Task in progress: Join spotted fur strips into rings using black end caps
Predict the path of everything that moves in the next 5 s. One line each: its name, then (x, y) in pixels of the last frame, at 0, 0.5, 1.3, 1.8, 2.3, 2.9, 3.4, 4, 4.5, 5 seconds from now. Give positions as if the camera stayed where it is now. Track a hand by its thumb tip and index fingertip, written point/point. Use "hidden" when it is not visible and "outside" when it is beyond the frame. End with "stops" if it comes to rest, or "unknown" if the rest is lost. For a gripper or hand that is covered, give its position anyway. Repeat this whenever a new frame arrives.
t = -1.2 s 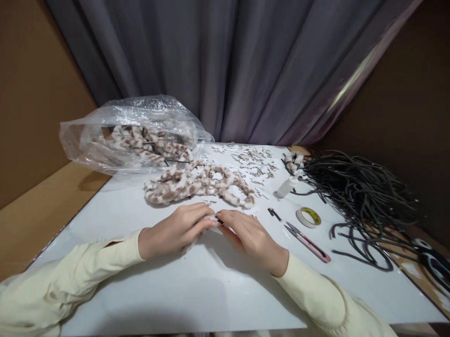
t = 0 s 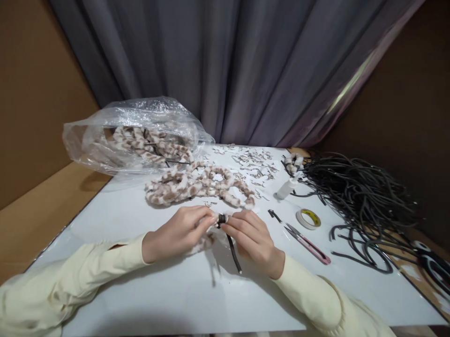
spotted fur ring: (207, 236) (212, 242) (222, 250) (215, 226) (217, 226) (219, 226) (220, 231) (217, 232) (210, 236) (218, 224)
black cord: (226, 230) (228, 226) (223, 228) (228, 220) (230, 213) (227, 210) (219, 221) (223, 225) (225, 223) (226, 218)
left hand: (216, 216)/(215, 225) (216, 238)/(216, 234) (213, 254)/(221, 249) (220, 225)/(215, 228) (217, 226)/(210, 236) (216, 227)/(212, 237) (213, 231)/(211, 241) (223, 228)/(217, 234) (223, 225)/(219, 236) (215, 221)/(218, 226)
right hand: (234, 234)/(220, 232) (230, 219)/(224, 222) (223, 242)/(220, 231) (227, 227)/(227, 222) (229, 223)/(239, 223) (237, 227)/(224, 220) (229, 233)/(215, 221) (227, 228)/(220, 228) (226, 228)/(220, 216) (227, 224)/(225, 213)

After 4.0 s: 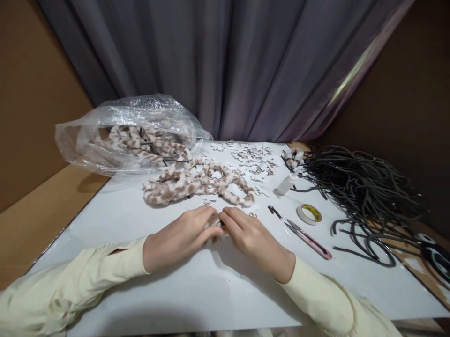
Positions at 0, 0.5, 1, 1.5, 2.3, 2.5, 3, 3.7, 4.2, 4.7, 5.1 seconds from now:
spotted fur ring: (215, 230) (208, 234) (217, 223) (213, 221) (218, 226) (220, 228) (219, 221) (212, 209) (211, 208) (210, 208) (215, 212)
black cord: (221, 223) (224, 221) (224, 216) (229, 222) (223, 223) (225, 224) (228, 216) (223, 212) (224, 228) (218, 225) (231, 220)
left hand: (222, 226)/(215, 232) (221, 223)/(217, 235) (213, 219)/(217, 224) (212, 227)/(221, 221) (215, 225)/(215, 235) (219, 226)/(215, 239) (216, 223)/(216, 230) (216, 222)/(219, 217) (217, 226)/(216, 226) (210, 225)/(215, 224) (209, 225)/(215, 223)
right hand: (225, 226)/(219, 226) (225, 226)/(219, 214) (226, 222)/(223, 210) (234, 222)/(226, 224) (233, 219)/(220, 217) (234, 219)/(221, 219) (232, 221)/(226, 211) (239, 220)/(217, 204) (229, 226)/(220, 220) (231, 222)/(222, 224) (235, 214)/(229, 216)

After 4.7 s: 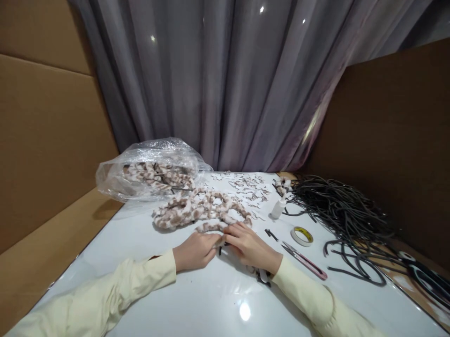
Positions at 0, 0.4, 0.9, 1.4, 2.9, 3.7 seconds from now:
spotted fur ring: (213, 231) (218, 234) (223, 232) (219, 236) (219, 239) (222, 239)
black cord: (221, 247) (233, 239) (244, 226) (245, 259) (240, 259) (245, 207)
left hand: (213, 248)/(217, 247) (212, 249)/(218, 247) (219, 246)/(221, 242) (221, 245)/(222, 246) (215, 248)/(223, 242) (223, 253)/(223, 236)
right hand: (232, 243)/(225, 246) (236, 234)/(231, 237) (251, 212)/(243, 208) (242, 245)/(231, 244) (241, 247)/(238, 246) (260, 206)/(248, 195)

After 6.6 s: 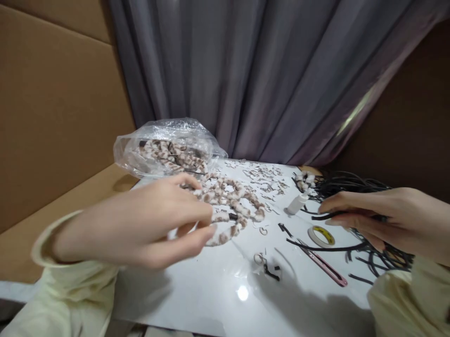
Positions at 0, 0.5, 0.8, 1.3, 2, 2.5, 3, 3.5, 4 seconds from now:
spotted fur ring: (221, 226) (241, 215) (219, 222) (211, 222) (217, 235) (221, 234) stops
black cord: (337, 248) (291, 231) (267, 228) (260, 231) (262, 233) (251, 230) (254, 229) (256, 232) (266, 233)
left hand: (224, 233)/(203, 238) (240, 225)/(232, 230) (246, 220)/(233, 227) (239, 212)/(230, 221) (232, 218)/(238, 223) (242, 212)/(239, 228) (244, 208)/(239, 224) (248, 221)/(239, 220) (251, 216)/(239, 224)
right hand: (339, 222)/(323, 217) (290, 212)/(272, 219) (259, 209)/(253, 215) (242, 211)/(235, 205) (242, 214)/(239, 217) (238, 216)/(240, 224) (236, 212)/(236, 218) (244, 210)/(239, 215) (250, 210)/(243, 217)

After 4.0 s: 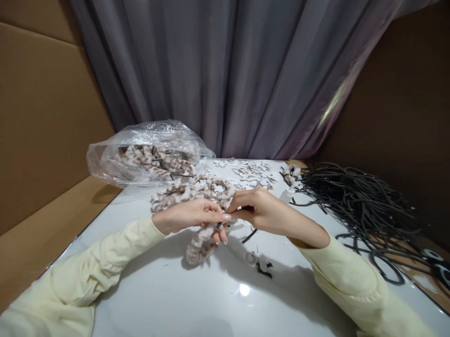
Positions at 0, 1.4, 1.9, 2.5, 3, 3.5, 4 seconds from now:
spotted fur ring: (205, 241) (232, 216) (208, 230) (212, 223) (214, 198) (215, 199) (232, 215)
black cord: (250, 234) (232, 225) (235, 246) (236, 234) (218, 212) (225, 204) (233, 212)
left hand: (233, 219)/(223, 228) (229, 226)/(233, 222) (222, 201)/(219, 204) (217, 202)/(214, 195) (215, 196)/(216, 193) (215, 206)/(222, 205) (229, 223)/(235, 222)
right hand: (234, 212)/(227, 220) (231, 202)/(222, 208) (233, 207)/(228, 212) (225, 205)/(230, 214) (220, 203)/(230, 214) (237, 213)/(240, 218) (240, 199)/(238, 208)

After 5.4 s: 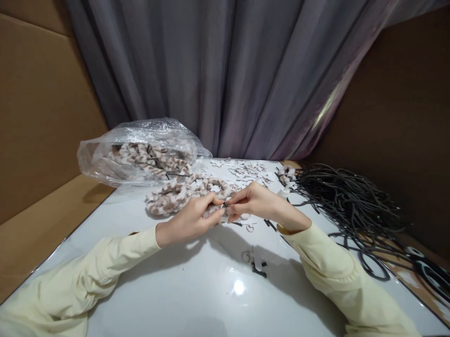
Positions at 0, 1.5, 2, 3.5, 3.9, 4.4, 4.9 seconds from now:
spotted fur ring: (221, 208) (215, 198) (216, 198) (205, 222) (206, 218) (215, 197) (216, 201)
black cord: (228, 212) (220, 197) (220, 206) (221, 217) (212, 211) (224, 219) (226, 195)
left hand: (224, 211)/(222, 211) (215, 199)/(212, 199) (214, 206)/(216, 212) (217, 197)/(214, 203) (217, 195)/(214, 200) (213, 203)/(217, 200) (215, 211)/(219, 201)
right hand: (229, 211)/(224, 214) (223, 202)/(229, 214) (237, 210)/(230, 213) (222, 206)/(224, 214) (214, 204)/(222, 217) (221, 206)/(227, 219) (237, 211)/(225, 211)

